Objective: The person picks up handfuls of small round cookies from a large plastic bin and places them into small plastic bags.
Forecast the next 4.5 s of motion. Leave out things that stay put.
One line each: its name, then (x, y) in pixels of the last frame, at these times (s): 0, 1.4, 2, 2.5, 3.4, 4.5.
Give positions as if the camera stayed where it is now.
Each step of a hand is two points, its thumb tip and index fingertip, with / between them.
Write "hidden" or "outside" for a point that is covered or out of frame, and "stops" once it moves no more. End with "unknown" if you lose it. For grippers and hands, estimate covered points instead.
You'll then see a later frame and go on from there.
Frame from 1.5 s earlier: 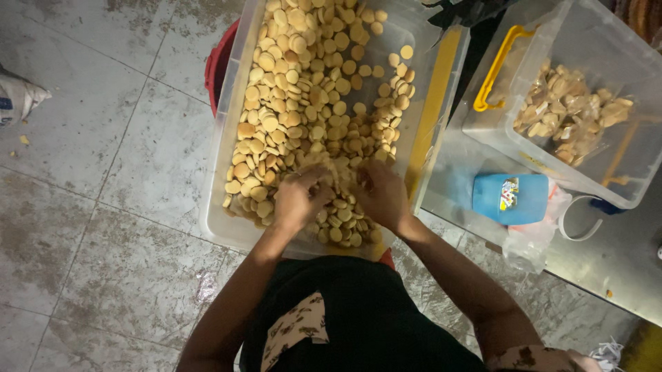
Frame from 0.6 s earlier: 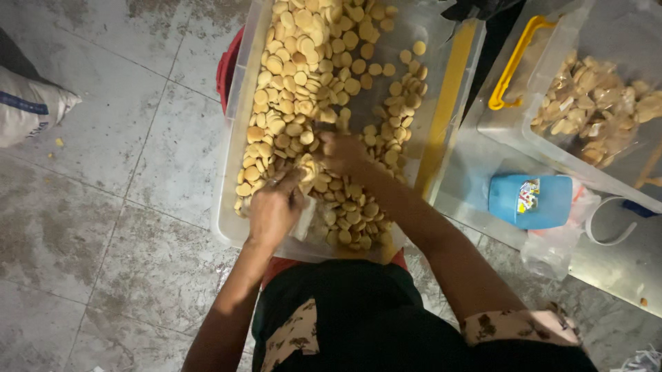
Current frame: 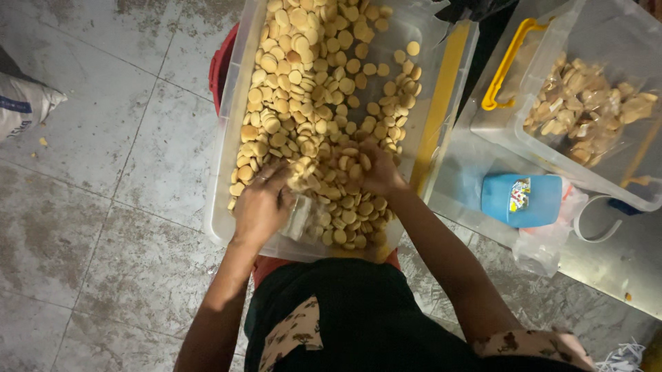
small clear plastic bag: (300, 173) (354, 183) (361, 189) (411, 203) (543, 179) hidden
small clear plastic bag: hidden hidden hidden hidden (313, 221) (341, 223)
small paper label: hidden hidden (502, 184) (463, 207) hidden hidden
left hand: (283, 191)/(290, 168) (351, 204)/(358, 183) (369, 212)/(374, 189) (410, 212)/(420, 193) (320, 221)/(309, 203) (352, 260)/(353, 241)
right hand: (365, 141)/(346, 143) (436, 222)/(429, 209) (506, 184)/(516, 180) (477, 219)/(479, 218) (585, 190)/(574, 186) (345, 219)/(341, 208)

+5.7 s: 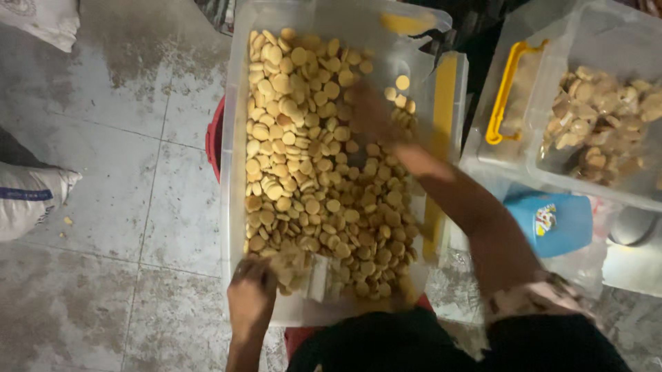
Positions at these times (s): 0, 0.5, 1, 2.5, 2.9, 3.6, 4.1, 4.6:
small clear plastic bag: (287, 267) (292, 270) (314, 257) (341, 245) (316, 264) (311, 258) (312, 257) (300, 253)
handful of round cookies: hidden (316, 147) (358, 205) (350, 246) hidden hidden hidden hidden
handful of round cookies: hidden hidden hidden hidden (347, 130) (376, 207) (369, 230) (319, 218)
left hand: (271, 270)/(270, 263) (270, 283)/(270, 267) (294, 274)/(299, 255) (342, 259)/(340, 232) (308, 284)/(308, 254) (302, 286)/(304, 253) (303, 286)/(306, 255) (288, 284)/(290, 255)
right hand: (331, 160)/(336, 152) (318, 160)/(322, 138) (367, 183)/(346, 190) (362, 242)/(360, 227) (343, 146)/(355, 124) (377, 195)/(364, 192) (373, 212)/(357, 224) (309, 216)/(305, 200)

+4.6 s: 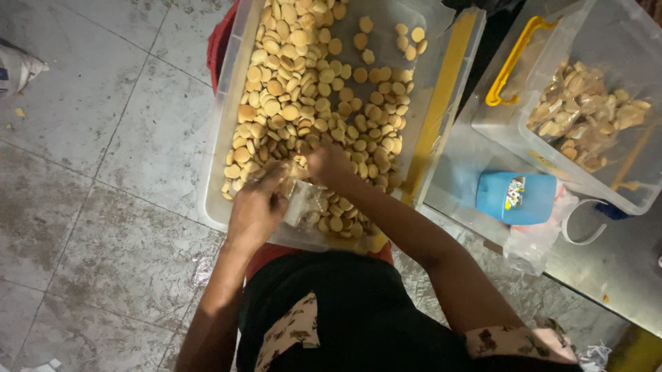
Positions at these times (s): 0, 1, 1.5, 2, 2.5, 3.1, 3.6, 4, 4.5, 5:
small clear plastic bag: (297, 168) (330, 189) (346, 184) (354, 177) (375, 193) (400, 211) (401, 211) (411, 214) (400, 214) (650, 170)
handful of round cookies: (312, 160) (338, 194) hidden hidden hidden hidden hidden hidden hidden hidden
small paper label: hidden hidden hidden (507, 196) (513, 201) (525, 194) (478, 207) (424, 198) hidden hidden
left hand: (279, 197)/(287, 169) (314, 198)/(330, 175) (348, 202)/(355, 178) (355, 205)/(365, 178) (369, 209)/(382, 183) (395, 215)/(409, 192) (398, 212)/(408, 188) (410, 223)/(422, 193) (403, 210)/(416, 192) (317, 209)/(306, 190)
right hand: (303, 156)/(302, 140) (344, 208)/(334, 190) (452, 212)/(445, 199) (508, 202)/(511, 197) (521, 201)/(521, 199) (541, 197)/(541, 193) (492, 207)/(491, 202) (409, 205)/(412, 201) (399, 224)/(398, 202) outside/(658, 178)

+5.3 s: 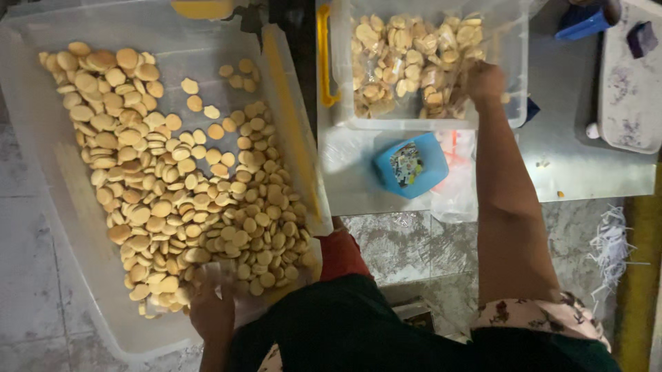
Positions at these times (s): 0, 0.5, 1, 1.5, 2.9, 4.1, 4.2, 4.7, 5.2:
small clear plastic bag: (225, 283) (225, 283) (228, 278) (233, 276) (218, 312) (143, 304) (147, 304) (159, 293) (215, 261)
handful of round cookies: hidden hidden hidden hidden hidden (211, 184) (211, 198) (211, 228) (225, 271)
left hand: (227, 280)/(215, 275) (214, 283)/(211, 278) (236, 287)/(220, 279) (239, 282)/(234, 283) (218, 301)/(223, 304) (133, 319)/(126, 301) (136, 319)/(130, 300) (156, 301)/(161, 287) (209, 277)/(209, 251)
right hand: (473, 63)/(473, 64) (422, 104)/(423, 92) (251, 259)/(257, 262) (247, 256)/(254, 255) (239, 310)/(242, 306) (192, 180)/(197, 184) (194, 181)/(192, 194) (199, 206)/(184, 227) (214, 273)/(214, 265)

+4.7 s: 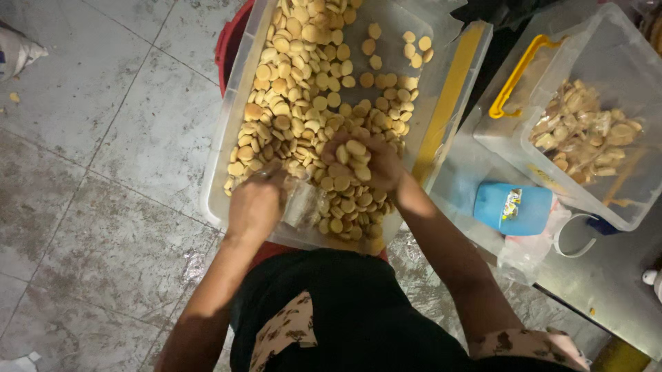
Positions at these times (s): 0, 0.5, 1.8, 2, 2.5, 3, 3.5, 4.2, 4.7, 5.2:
small clear plastic bag: (281, 181) (322, 186) (288, 172) (291, 175) (297, 173) (298, 176) (314, 188) (356, 189) (355, 196) (380, 199)
handful of round cookies: (354, 158) (345, 198) hidden hidden hidden hidden hidden hidden hidden hidden
handful of round cookies: hidden hidden (349, 140) (356, 150) (353, 162) (356, 171) (364, 182) (375, 194) hidden hidden
left hand: (274, 186)/(284, 178) (308, 196)/(320, 175) (277, 195)/(282, 170) (282, 195)/(289, 170) (288, 190)/(295, 166) (288, 192)/(297, 169) (302, 187)/(314, 170) (338, 194)/(352, 172) (344, 200)/(358, 177) (370, 207)/(382, 186)
right hand: (359, 135)/(334, 143) (341, 194)/(334, 188) (357, 129)/(354, 125) (363, 130)/(341, 134) (358, 140)/(337, 142) (360, 154)/(346, 159) (362, 162)/(344, 168) (401, 195)/(384, 188) (542, 214)/(542, 208) (508, 200)/(512, 195)

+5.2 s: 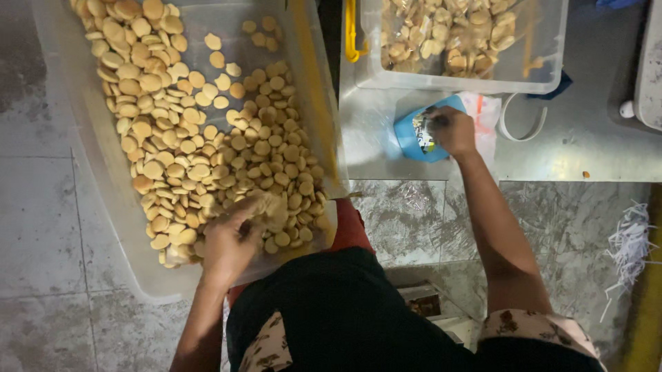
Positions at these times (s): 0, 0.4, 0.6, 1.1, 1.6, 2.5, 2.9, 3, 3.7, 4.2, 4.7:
small clear plastic bag: (265, 211) (294, 212) (300, 216) (289, 213) (284, 189) (506, 65) hidden hidden hidden hidden hidden
small clear plastic bag: hidden hidden hidden hidden hidden (244, 240) (248, 219) (278, 226) (247, 249) (197, 254) (189, 260)
small paper label: (427, 123) (390, 156) (319, 198) (300, 195) hidden hidden hidden hidden hidden hidden hidden
left hand: (259, 223)/(258, 199) (292, 213)/(291, 195) (302, 214)/(300, 195) (292, 206)/(298, 198) (262, 194)/(265, 176) (235, 250)/(232, 247) (270, 240)/(266, 231) (293, 248)/(295, 237) (235, 247)/(239, 243) (183, 258)/(182, 250) (170, 281)/(166, 271)
right hand: (428, 125)/(430, 119) (404, 154)/(402, 150) (331, 203)/(332, 193) (294, 214)/(289, 202) (304, 181)/(301, 192) (514, 57)/(527, 70) (386, 138)/(370, 142) (310, 199)/(299, 203) (258, 248)/(248, 245) (229, 154)/(228, 152) (205, 119)/(208, 112)

